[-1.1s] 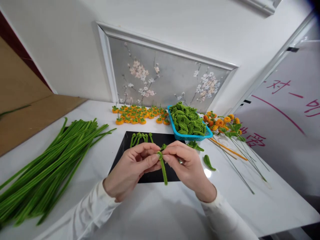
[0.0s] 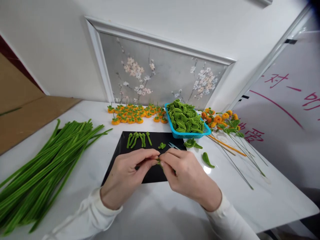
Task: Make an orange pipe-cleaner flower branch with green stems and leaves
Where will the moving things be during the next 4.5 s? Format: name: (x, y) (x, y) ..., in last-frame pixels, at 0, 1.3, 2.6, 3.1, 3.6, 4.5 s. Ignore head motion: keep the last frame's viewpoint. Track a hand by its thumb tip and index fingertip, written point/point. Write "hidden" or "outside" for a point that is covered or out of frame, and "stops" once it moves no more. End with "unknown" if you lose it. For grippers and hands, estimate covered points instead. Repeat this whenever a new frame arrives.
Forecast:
short green pipe-cleaner stem with bent tip: (158, 161) (162, 163) (156, 156) (158, 161) (162, 164) (165, 168)
left hand: (154, 160)/(160, 155) (156, 159)/(159, 155) (158, 159)/(158, 155) (158, 161)/(161, 161) (156, 157)/(157, 155) (161, 163)/(161, 159)
right hand: (165, 162)/(161, 166) (164, 160)/(160, 163) (164, 159)/(159, 160) (164, 161)/(161, 166) (165, 156)/(159, 158) (160, 162)/(164, 163)

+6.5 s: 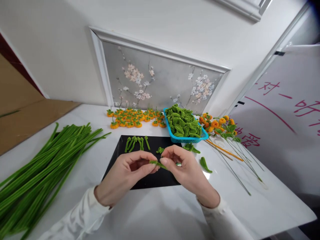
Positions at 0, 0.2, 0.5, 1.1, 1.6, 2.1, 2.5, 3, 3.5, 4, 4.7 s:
short green pipe-cleaner stem with bent tip: (160, 165) (156, 160) (154, 160) (146, 161) (152, 157) (147, 165) (147, 162) (145, 166) (144, 162) (144, 159) (152, 144)
left hand: (156, 166)/(157, 162) (154, 163)/(155, 154) (150, 158)/(153, 154) (151, 160)/(152, 162) (152, 162)/(154, 151) (150, 162)/(149, 163) (152, 165)/(154, 156) (147, 158)/(150, 163) (147, 159)/(154, 156) (148, 156)/(151, 164) (155, 168)/(153, 171)
right hand: (161, 161)/(162, 162) (160, 164)/(160, 166) (156, 163)/(156, 168) (152, 167)/(150, 173) (153, 162)/(153, 166) (148, 166)/(146, 176) (147, 167)/(146, 178) (147, 167)/(143, 175) (144, 169)/(142, 180) (142, 167)/(139, 176) (154, 147)/(155, 150)

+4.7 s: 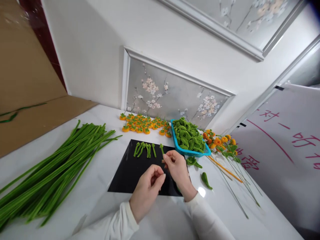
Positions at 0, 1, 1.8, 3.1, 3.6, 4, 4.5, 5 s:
short green pipe-cleaner stem with bent tip: (162, 151) (158, 147) (155, 148) (158, 151) stops
left hand: (166, 174)/(163, 176) (139, 147)/(140, 145) (148, 157)/(152, 152) (142, 115)/(152, 113) (137, 109)/(149, 107) (142, 103)/(151, 96) (95, 105)/(95, 104) (80, 146)/(79, 140)
right hand: (165, 155)/(165, 158) (162, 152)/(161, 150) (158, 153)/(157, 157) unknown

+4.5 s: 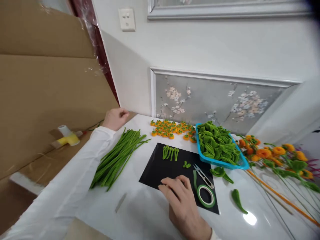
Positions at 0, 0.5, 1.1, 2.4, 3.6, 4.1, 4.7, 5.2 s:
long green pipe cleaner: hidden hidden hidden (164, 181) (178, 163) (181, 170) (173, 177) (175, 180)
left hand: (131, 116)/(132, 115) (126, 143)/(126, 139) (117, 130)/(117, 130) (141, 129)/(142, 133) (164, 147)/(166, 148) (174, 144)/(176, 148) (178, 156)/(179, 161) (181, 160)/(182, 162)
right hand: (174, 191)/(160, 188) (179, 190)/(167, 190) (179, 191)/(166, 190) (175, 196)/(167, 195) (200, 170)/(194, 170) (197, 159)/(194, 159) (178, 160)/(176, 154) (180, 161)/(178, 158)

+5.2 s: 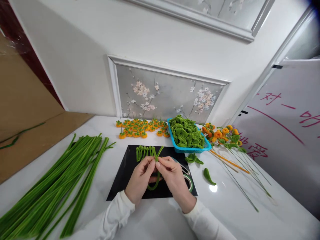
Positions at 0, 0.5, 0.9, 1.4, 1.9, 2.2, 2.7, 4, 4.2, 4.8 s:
long green pipe cleaner: (154, 186) (159, 160) (157, 166) (144, 156) (138, 154) (130, 166) (124, 167) (127, 154) (127, 151) (130, 153)
left hand: (157, 160)/(159, 163) (160, 164)/(161, 171) (155, 161)/(156, 169) (145, 152)/(150, 152) (139, 158)/(144, 152) (130, 147)/(135, 151) (118, 141)/(122, 151) (132, 157)/(131, 160) (131, 154)/(131, 157) (134, 155)/(134, 158)
right hand: (156, 163)/(153, 159) (158, 164)/(155, 163) (163, 161)/(166, 164) (156, 166)/(156, 169) (145, 178)/(146, 183) (140, 182)/(139, 192) (127, 210)/(122, 218) (169, 160)/(165, 163) (168, 161)/(164, 164) (167, 163)/(164, 165)

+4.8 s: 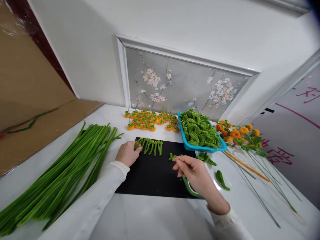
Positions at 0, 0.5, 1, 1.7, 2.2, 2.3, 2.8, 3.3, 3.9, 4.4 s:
long green pipe cleaner: (137, 145) (134, 158) (147, 172) (154, 170) (157, 174) (156, 175) (170, 161) (170, 162) (169, 162) (168, 163)
small metal thread snips: (191, 164) (191, 164) (187, 158) (176, 171) (179, 167) (178, 167) (180, 165) (178, 166) (176, 165) (175, 163)
left hand: (141, 147)/(141, 150) (141, 133)/(145, 144) (149, 142)/(157, 153) (159, 147)/(159, 164) (168, 155)/(166, 169) (169, 156)/(167, 169) (168, 165)/(168, 175) (166, 166)/(174, 168) (164, 167)/(174, 169) (164, 166)/(177, 162)
right hand: (177, 161)/(173, 162) (196, 153)/(193, 152) (190, 159)/(189, 161) (176, 158)/(169, 176) (180, 154)/(172, 173) (180, 154)/(172, 172) (183, 153)/(175, 171) (181, 156)/(179, 177) (179, 157)/(175, 178) (179, 159)/(177, 179)

